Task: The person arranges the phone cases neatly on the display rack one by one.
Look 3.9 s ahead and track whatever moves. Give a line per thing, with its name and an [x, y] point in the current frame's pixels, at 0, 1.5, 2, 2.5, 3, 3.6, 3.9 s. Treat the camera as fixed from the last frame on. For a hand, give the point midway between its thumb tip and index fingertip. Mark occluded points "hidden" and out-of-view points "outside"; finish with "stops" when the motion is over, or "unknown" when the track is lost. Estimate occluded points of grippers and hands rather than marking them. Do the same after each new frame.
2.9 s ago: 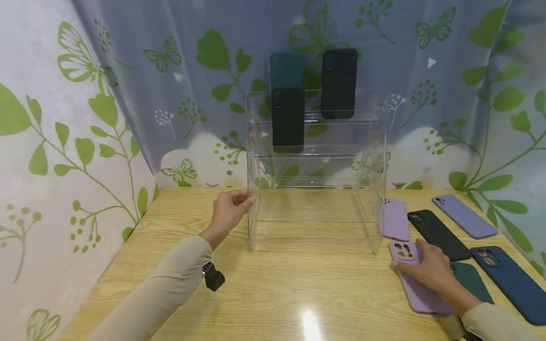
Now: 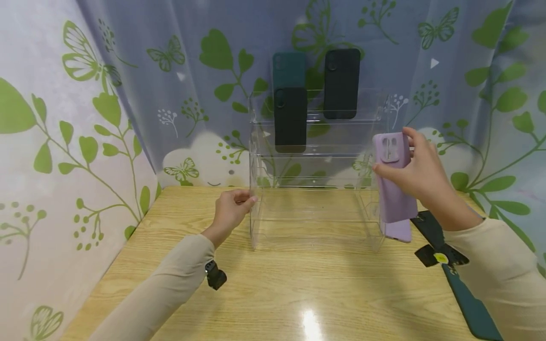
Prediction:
lilac phone case with large camera cutout: [395, 177] [352, 103] [344, 115] stops
right hand: [382, 146] [353, 82] [343, 95] [339, 107] stops

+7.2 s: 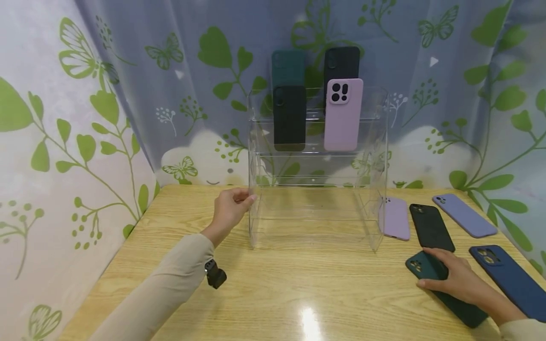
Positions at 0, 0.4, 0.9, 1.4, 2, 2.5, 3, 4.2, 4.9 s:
dark green phone case: [446, 289] [439, 287] [415, 268] [381, 251] [340, 227] [324, 200] [309, 167] [289, 151] [288, 152]
right hand: [413, 259] [408, 256] [387, 238] [360, 220] [327, 199] [314, 173] [304, 142] [288, 130] [286, 132]

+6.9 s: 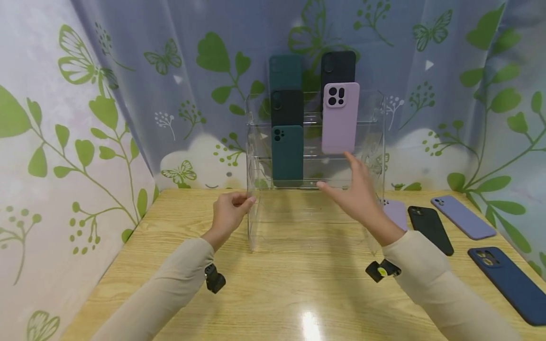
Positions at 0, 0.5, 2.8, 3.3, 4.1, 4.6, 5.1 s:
navy blue phone case: [508, 284] [508, 284] hidden [504, 282] [472, 257] [440, 235] [413, 218]
right hand: [330, 166] [368, 177] unknown

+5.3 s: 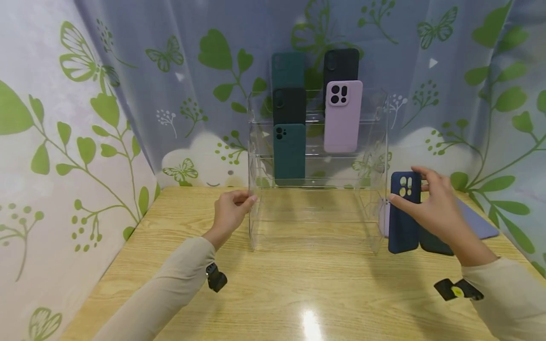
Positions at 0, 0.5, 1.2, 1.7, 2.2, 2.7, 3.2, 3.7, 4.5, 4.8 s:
navy blue phone case: [404, 212] [375, 191] [353, 151] [346, 143] [340, 152] stops
right hand: [395, 179] [368, 160] [350, 125] [345, 119] [336, 128] [336, 128] [337, 128] [343, 129] [402, 150] [419, 170]

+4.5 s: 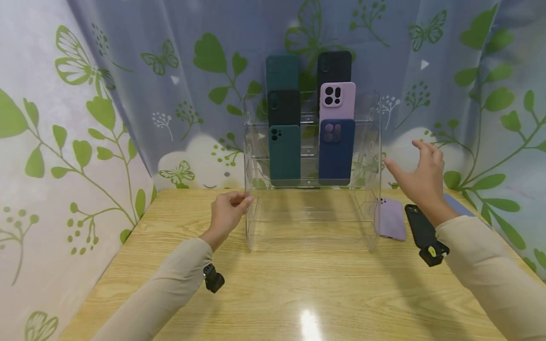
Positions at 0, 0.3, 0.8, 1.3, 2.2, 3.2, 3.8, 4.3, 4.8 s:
black phone case: [422, 228] [422, 228] [422, 228] [426, 227] [423, 226] [426, 202] hidden [360, 173] [317, 174]
right hand: [395, 150] [412, 170] [416, 196] [410, 211] [409, 213] [418, 185] [398, 163] [356, 156] [315, 157]

